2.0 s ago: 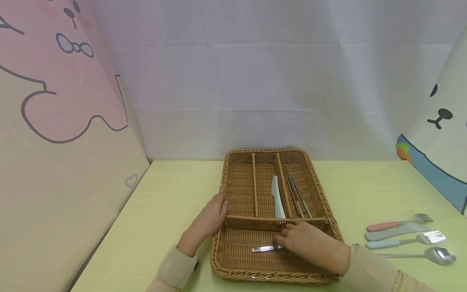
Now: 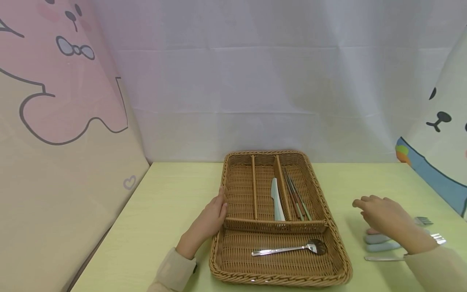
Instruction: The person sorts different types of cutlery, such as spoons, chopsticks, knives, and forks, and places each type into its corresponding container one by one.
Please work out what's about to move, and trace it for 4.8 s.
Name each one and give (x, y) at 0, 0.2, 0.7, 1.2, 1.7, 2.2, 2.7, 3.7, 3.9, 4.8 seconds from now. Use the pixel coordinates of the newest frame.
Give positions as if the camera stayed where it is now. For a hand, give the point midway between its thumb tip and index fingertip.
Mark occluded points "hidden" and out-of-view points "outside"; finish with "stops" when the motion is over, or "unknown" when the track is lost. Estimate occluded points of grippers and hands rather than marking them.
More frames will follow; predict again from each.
pink-handled fork: (399, 225) (399, 225) (399, 225) (399, 225) (398, 223) (394, 216) (382, 204) (330, 183) (323, 182) (281, 177)
right hand: (358, 213) (368, 217) (375, 226) (383, 227) (378, 225) (374, 219) (362, 208) (319, 194) (312, 194) (277, 189)

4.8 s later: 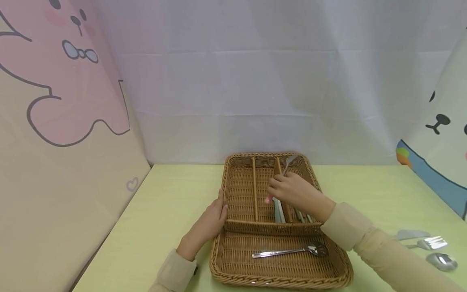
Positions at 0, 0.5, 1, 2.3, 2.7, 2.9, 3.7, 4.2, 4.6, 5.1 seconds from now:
pink-handled fork: (281, 178) (264, 181) (251, 186) (247, 197) stops
right hand: (277, 191) (260, 196) (245, 206) (246, 216) (244, 212) (244, 209) (248, 200) (260, 190) (277, 186) (309, 190)

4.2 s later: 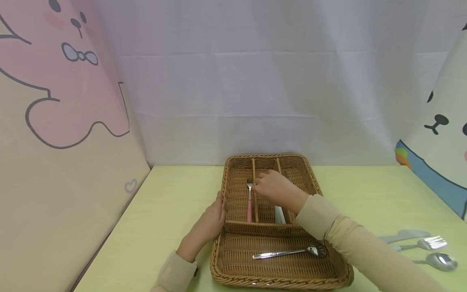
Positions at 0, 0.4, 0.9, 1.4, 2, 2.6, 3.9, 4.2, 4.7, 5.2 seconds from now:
gray-blue plastic knife: (398, 237) (398, 237) (398, 237) (398, 237) (398, 237) (398, 238) (393, 233) (389, 230) (381, 216) (357, 199)
right hand: (260, 191) (277, 187) (309, 191) (336, 204) (363, 225) (374, 238) (374, 234) (371, 231) (365, 220) (346, 205)

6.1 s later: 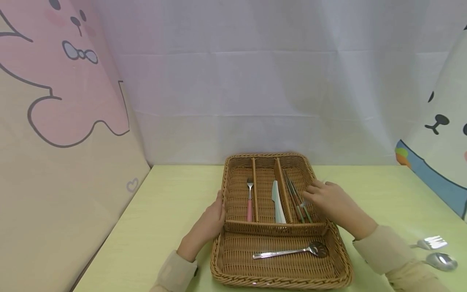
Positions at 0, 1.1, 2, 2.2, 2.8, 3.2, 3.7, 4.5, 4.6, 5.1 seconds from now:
gray-blue plastic knife: (312, 193) (285, 192) (274, 197) (274, 197) (274, 199) stops
right hand: (308, 197) (282, 206) (275, 215) (275, 215) (277, 215) (277, 215) (278, 212) (293, 204) (295, 203) (319, 206)

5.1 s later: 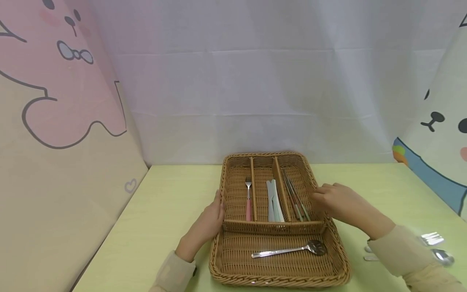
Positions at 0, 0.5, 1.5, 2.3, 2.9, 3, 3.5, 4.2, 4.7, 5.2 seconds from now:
blue-handled fork: (404, 244) (404, 244) (404, 244) (404, 243) (402, 238) (402, 237) (394, 228) (362, 202) (325, 190) (300, 190)
right hand: (317, 204) (341, 212) (382, 246) (381, 245) (378, 240) (377, 238) (370, 231) (343, 208) (311, 198) (291, 200)

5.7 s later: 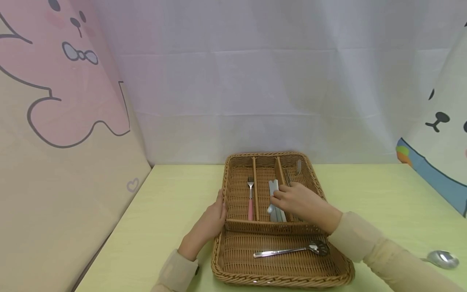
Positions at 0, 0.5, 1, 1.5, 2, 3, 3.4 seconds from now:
blue-handled fork: (285, 189) (269, 190) (255, 192) (246, 196) (246, 198) stops
right hand: (279, 200) (265, 201) (252, 205) (244, 210) stops

